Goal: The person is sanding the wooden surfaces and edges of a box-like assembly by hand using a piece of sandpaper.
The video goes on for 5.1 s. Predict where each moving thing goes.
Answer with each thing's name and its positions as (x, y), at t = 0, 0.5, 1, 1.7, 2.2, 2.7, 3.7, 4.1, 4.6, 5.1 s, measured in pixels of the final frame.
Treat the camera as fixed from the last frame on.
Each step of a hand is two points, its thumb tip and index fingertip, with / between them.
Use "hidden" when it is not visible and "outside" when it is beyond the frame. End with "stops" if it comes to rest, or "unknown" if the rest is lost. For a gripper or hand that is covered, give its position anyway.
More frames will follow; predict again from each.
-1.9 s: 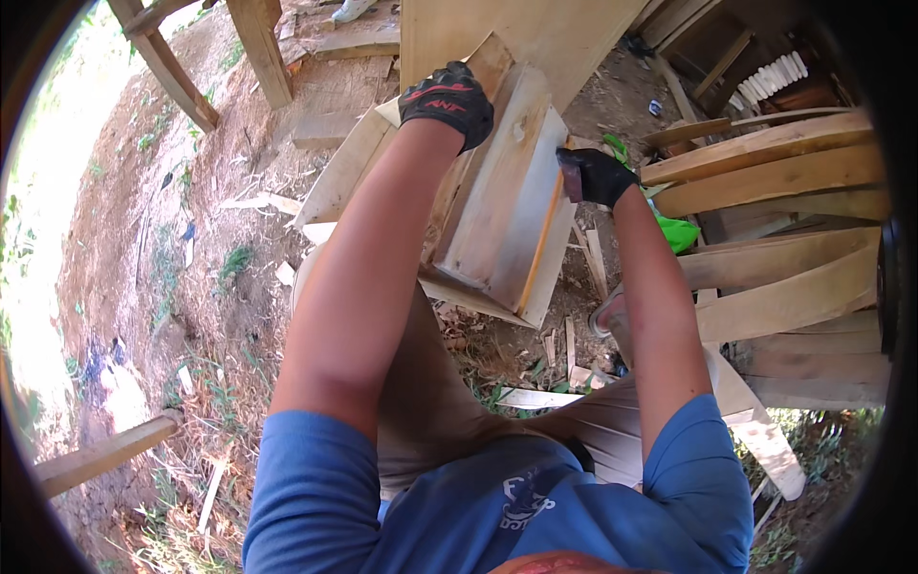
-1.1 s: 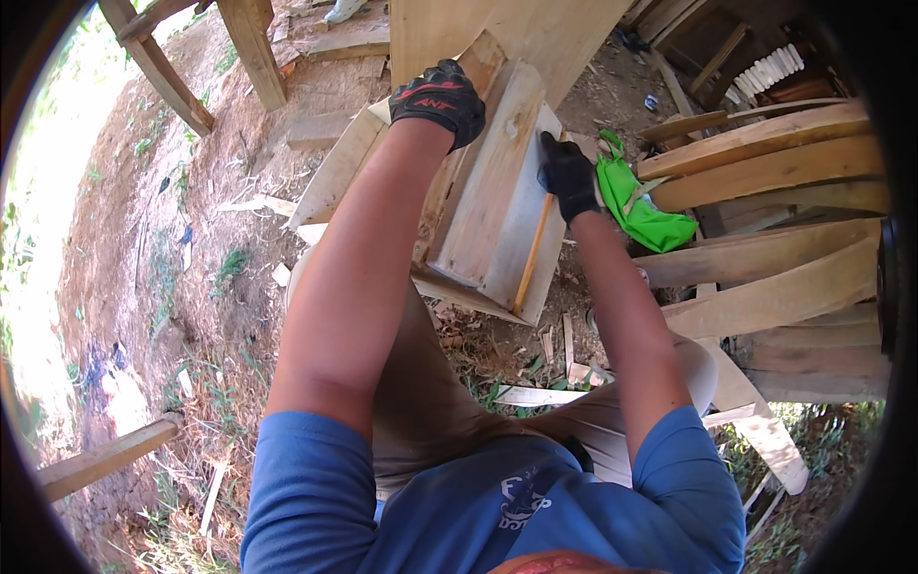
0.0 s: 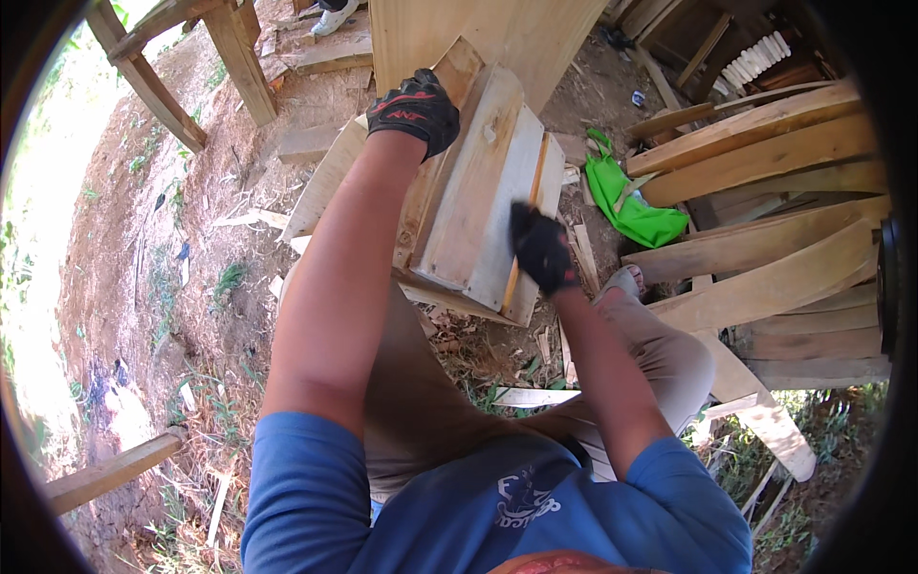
piece of sandpaper: (518, 218) (531, 175) (531, 152) (534, 158) (515, 225) (522, 180) (502, 211) (525, 118) (526, 224) (509, 274)
left hand: (448, 109)/(415, 76) (453, 110)/(419, 78) (445, 108)/(410, 74) (452, 109)/(415, 75) (454, 108)/(416, 76) (450, 109)/(415, 76) (456, 109)/(418, 77) (451, 101)/(417, 76) (460, 103)/(432, 83) (452, 100)/(429, 82)
right hand: (518, 208)/(516, 224) (532, 167)/(531, 184) (530, 146)/(529, 160) (535, 154)/(534, 168) (517, 238)/(516, 228) (516, 180)/(517, 193) (498, 219)/(499, 219) (527, 106)/(528, 123) (530, 220)/(521, 216) (504, 292)/(499, 273)

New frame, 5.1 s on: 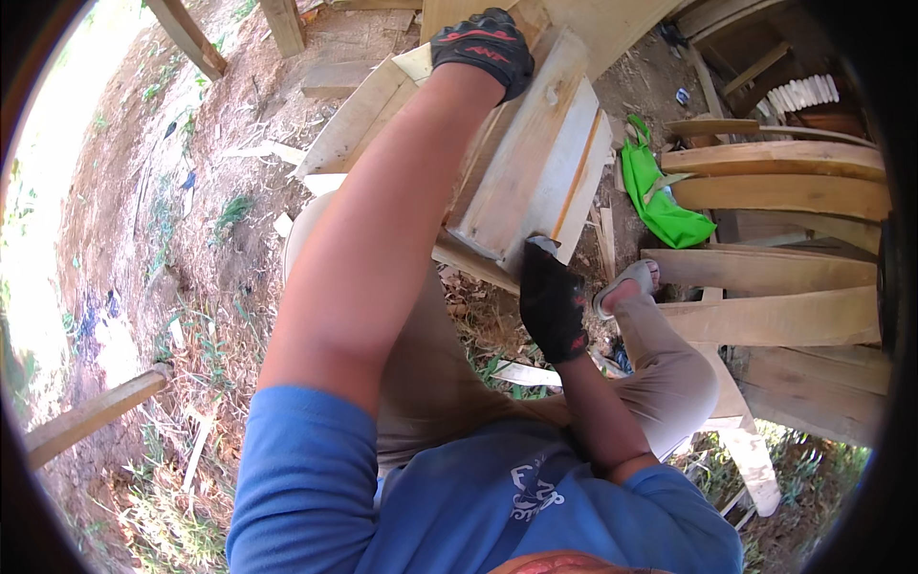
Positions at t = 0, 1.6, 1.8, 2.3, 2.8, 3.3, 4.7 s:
piece of sandpaper: (539, 248) (554, 271) (555, 270) (542, 256) (544, 241) (543, 233) (569, 144)
left hand: (512, 52)/(488, 29) (515, 48)/(510, 30) (518, 49)/(510, 27) (512, 39)/(494, 25) (513, 45)/(491, 29) (514, 47)/(491, 26) (510, 51)/(491, 34)
right hand: (531, 267)/(529, 246) (569, 247)/(551, 237) (569, 249)/(553, 237) (504, 278)/(528, 265) (531, 265)/(543, 233) (537, 252)/(534, 231) (569, 130)/(571, 133)

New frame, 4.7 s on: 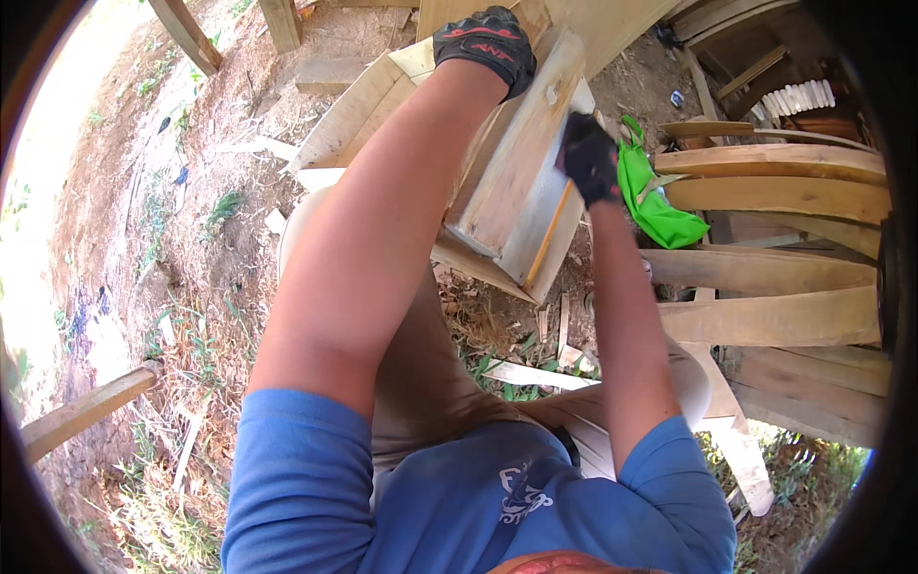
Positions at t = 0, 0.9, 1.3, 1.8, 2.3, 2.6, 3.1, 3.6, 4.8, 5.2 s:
piece of sandpaper: (568, 143) (534, 222) (581, 107) (542, 221) (559, 174) (591, 131) (547, 190) (556, 178) (539, 210) (584, 87)
left hand: (513, 48)/(494, 31) (518, 52)/(492, 29) (525, 51)/(496, 28) (521, 54)/(492, 29) (523, 57)/(498, 32) (521, 51)/(503, 29) (524, 51)/(493, 24) (523, 53)/(491, 25) (523, 55)/(489, 24) (532, 53)/(499, 27)
right hand: (568, 129)/(570, 133) (535, 244)/(531, 219) (580, 108)/(577, 108) (531, 247)/(528, 227) (552, 200)/(552, 183) (578, 112)/(575, 106) (546, 226)/(539, 206) (551, 197)/(546, 193) (525, 228)/(528, 209) (577, 88)/(580, 89)

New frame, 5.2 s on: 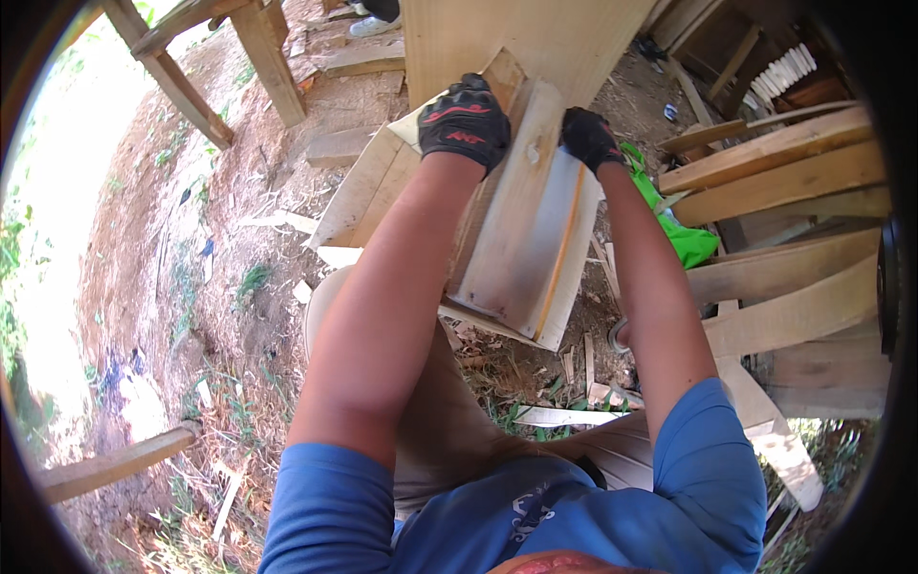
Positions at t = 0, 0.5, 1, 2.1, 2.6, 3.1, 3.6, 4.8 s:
piece of sandpaper: (565, 126) (546, 205) (533, 212) (538, 208) (520, 316) (551, 239) (563, 156) (572, 159)
left hand: (503, 114)/(469, 93) (493, 116)/(455, 86) (489, 115)/(451, 79) (492, 115)/(455, 82) (490, 118)/(454, 81) (490, 116)/(452, 85) (495, 116)/(453, 80) (498, 113)/(461, 87)
right hand: (558, 130)/(562, 129) (539, 219)/(540, 219) (523, 229)/(520, 231) (522, 230)/(522, 230) (513, 347)/(515, 336) (545, 249)/(542, 251) (557, 168)/(558, 171) (563, 166)/(565, 169)

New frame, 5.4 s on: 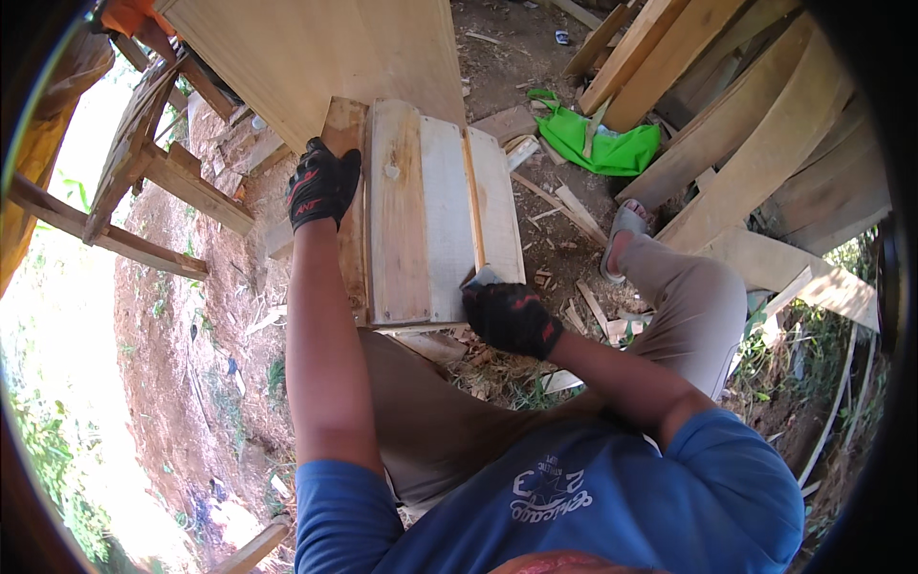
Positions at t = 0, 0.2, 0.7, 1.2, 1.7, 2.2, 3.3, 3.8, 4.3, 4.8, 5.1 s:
piece of sandpaper: (482, 280) (480, 280) (458, 137) (475, 269) (464, 172) (463, 193) (463, 155) (483, 253) (485, 264) (482, 237) (473, 162)
right hand: (475, 308)/(479, 302) (475, 304)/(478, 295) (458, 148)/(462, 151) (474, 294)/(474, 285) (460, 182)/(468, 182) (459, 211)/(464, 215) (463, 164)/(469, 165) (474, 282)/(481, 282) (473, 286)/(474, 288) (479, 250)/(487, 250) (469, 164)/(479, 175)

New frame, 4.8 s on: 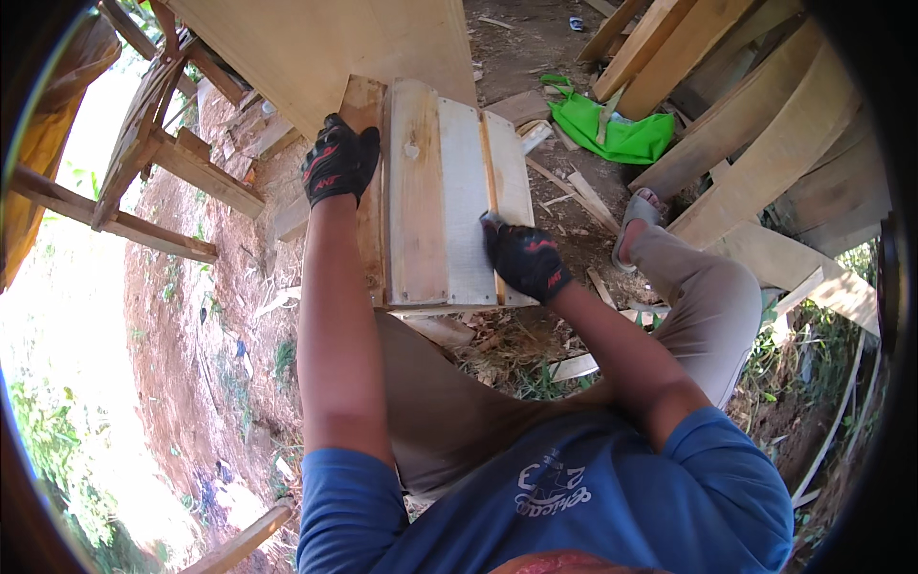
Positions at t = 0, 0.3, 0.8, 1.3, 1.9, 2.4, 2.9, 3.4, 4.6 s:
piece of sandpaper: (491, 221) (482, 146) (486, 170) (497, 263) (474, 118) (492, 232) (490, 203) (480, 118) (485, 144)
right hand: (487, 234)/(496, 234) (478, 147)/(489, 159) (482, 183)/(493, 191) (498, 286)/(490, 263) (471, 127)/(479, 141) (489, 254)/(492, 244) (494, 221)/(493, 209) (478, 130)/(490, 146) (486, 165)/(489, 163)

